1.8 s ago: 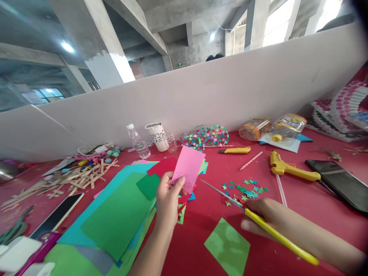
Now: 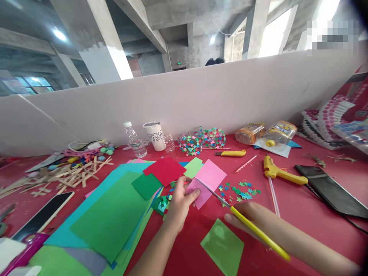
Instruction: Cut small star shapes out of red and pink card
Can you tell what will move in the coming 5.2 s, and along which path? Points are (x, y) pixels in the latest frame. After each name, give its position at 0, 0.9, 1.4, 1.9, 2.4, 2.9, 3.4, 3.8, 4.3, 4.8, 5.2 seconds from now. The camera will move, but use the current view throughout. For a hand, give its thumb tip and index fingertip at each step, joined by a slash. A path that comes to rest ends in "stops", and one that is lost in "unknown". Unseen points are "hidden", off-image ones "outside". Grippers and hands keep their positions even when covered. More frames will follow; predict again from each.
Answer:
yellow-handled scissors: (232, 209) (231, 185) (242, 195) (242, 211) (229, 207) (237, 199) (250, 209) (248, 212) (257, 192) (242, 236) (243, 222)
pink card with drawn stars: (205, 184) (198, 187) (223, 211) (215, 207) (200, 194) (204, 193) (224, 217) (225, 220) (199, 192) (198, 193) (196, 194)
left hand: (200, 188)/(192, 182) (198, 188)/(196, 189) (225, 209)/(230, 214) (221, 208)/(220, 216) (204, 195)/(201, 200) (209, 196)/(206, 207) (229, 223)/(227, 235) (235, 224)/(237, 228) (210, 195)/(210, 199) (206, 194)/(207, 200) (204, 191)/(206, 200)
right hand: (222, 216)/(243, 226) (219, 190)/(234, 202) (233, 206)/(246, 215) (229, 219)/(246, 225) (240, 216)/(244, 212) (228, 212)/(243, 215) (238, 222)/(249, 229) (241, 226)/(244, 227) (246, 199)/(255, 214) (233, 260)/(252, 246) (237, 243)/(254, 243)

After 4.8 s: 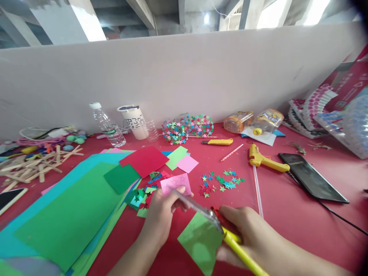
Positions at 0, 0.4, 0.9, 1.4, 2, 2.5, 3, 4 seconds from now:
yellow-handled scissors: (222, 230) (223, 216) (225, 215) (231, 219) (229, 218) (232, 217) (232, 216) (229, 215)
pink card with drawn stars: (176, 186) (172, 188) (169, 188) (174, 192) stops
left hand: (186, 187)/(186, 194) (182, 184)/(184, 194) (179, 183)/(182, 196) (184, 188)/(190, 200) (186, 187)/(189, 198) (183, 188)/(184, 200) stops
right hand: (209, 259)/(231, 240) (214, 243)/(233, 238) (221, 241)/(234, 239) (225, 238)/(224, 235) (217, 230)/(233, 245) (220, 232)/(236, 242) (222, 234)/(234, 239) (219, 226)/(233, 238)

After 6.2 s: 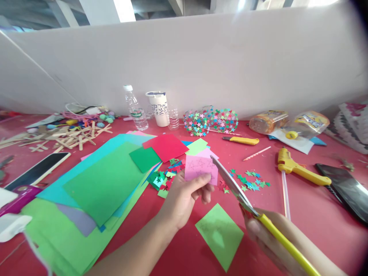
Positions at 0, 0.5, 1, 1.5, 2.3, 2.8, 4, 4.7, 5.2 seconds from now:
yellow-handled scissors: (255, 214) (257, 207) (252, 207) (253, 208) (251, 216) (253, 217) (253, 217) (255, 217) (256, 215)
pink card with drawn stars: (201, 170) (205, 169) (199, 165) (196, 153) (200, 157) (202, 158) (202, 158) (202, 158) (197, 158)
left hand: (211, 174)/(208, 183) (212, 175)/(210, 176) (201, 168)/(198, 171) (200, 165)/(197, 170) (205, 170)/(203, 177) (207, 172)/(207, 176) (206, 172)/(206, 176) (201, 168)/(203, 179) (205, 170)/(207, 178)
right hand: (250, 218)/(262, 248) (248, 213)/(262, 235) (246, 224)/(256, 236) (243, 225)/(251, 234) (244, 237)/(254, 248) (247, 231)/(241, 227) (242, 224)/(253, 242) (247, 226)/(252, 242) (248, 225)/(245, 242)

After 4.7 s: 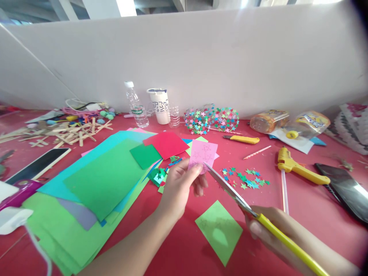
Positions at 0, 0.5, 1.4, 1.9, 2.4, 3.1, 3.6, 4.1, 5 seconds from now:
pink card with drawn stars: (202, 156) (198, 156) (198, 161) (197, 160) (204, 151) (208, 153) (209, 155) stops
left hand: (202, 165)/(204, 176) (205, 167)/(208, 175) (214, 169)/(215, 184) (213, 170)/(214, 185) (200, 160)/(200, 173) (201, 165)/(203, 173) stops
right hand: (247, 222)/(251, 238) (247, 222)/(244, 238) (247, 216)/(251, 242) (247, 220)/(257, 241) (240, 216)/(256, 242) (242, 225)/(246, 236) (245, 224)/(256, 243) (243, 222)/(255, 242) (241, 222)/(253, 242)

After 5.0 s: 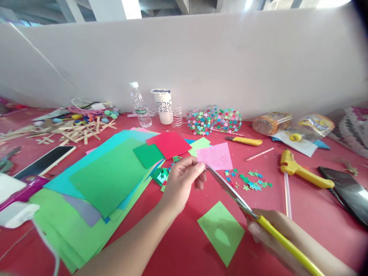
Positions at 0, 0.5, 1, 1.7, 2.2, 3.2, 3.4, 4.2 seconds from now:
pink card with drawn stars: (215, 157) (207, 153) (211, 155) (211, 155) (211, 155) (218, 163) stops
left hand: (204, 165)/(204, 174) (206, 169)/(207, 180) (208, 171)/(208, 183) (212, 170)/(213, 182) (208, 170)/(209, 181) (206, 165)/(207, 170) stops
right hand: (244, 222)/(255, 243) (249, 223)/(242, 226) (249, 228)/(248, 234) (246, 222)/(256, 247) (245, 221)/(263, 246) (248, 228)/(244, 231) (250, 230)/(246, 234) (244, 224)/(264, 246)

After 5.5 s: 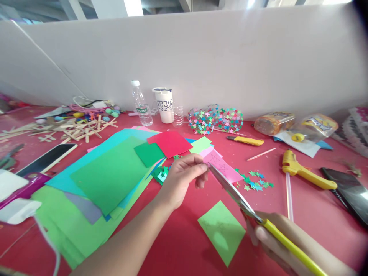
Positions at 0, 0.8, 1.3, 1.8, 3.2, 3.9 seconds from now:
right hand: (249, 229)/(248, 238) (249, 224)/(264, 240) (250, 224)/(262, 241) (249, 221)/(262, 240) (251, 220)/(265, 241) (247, 225)/(256, 248)

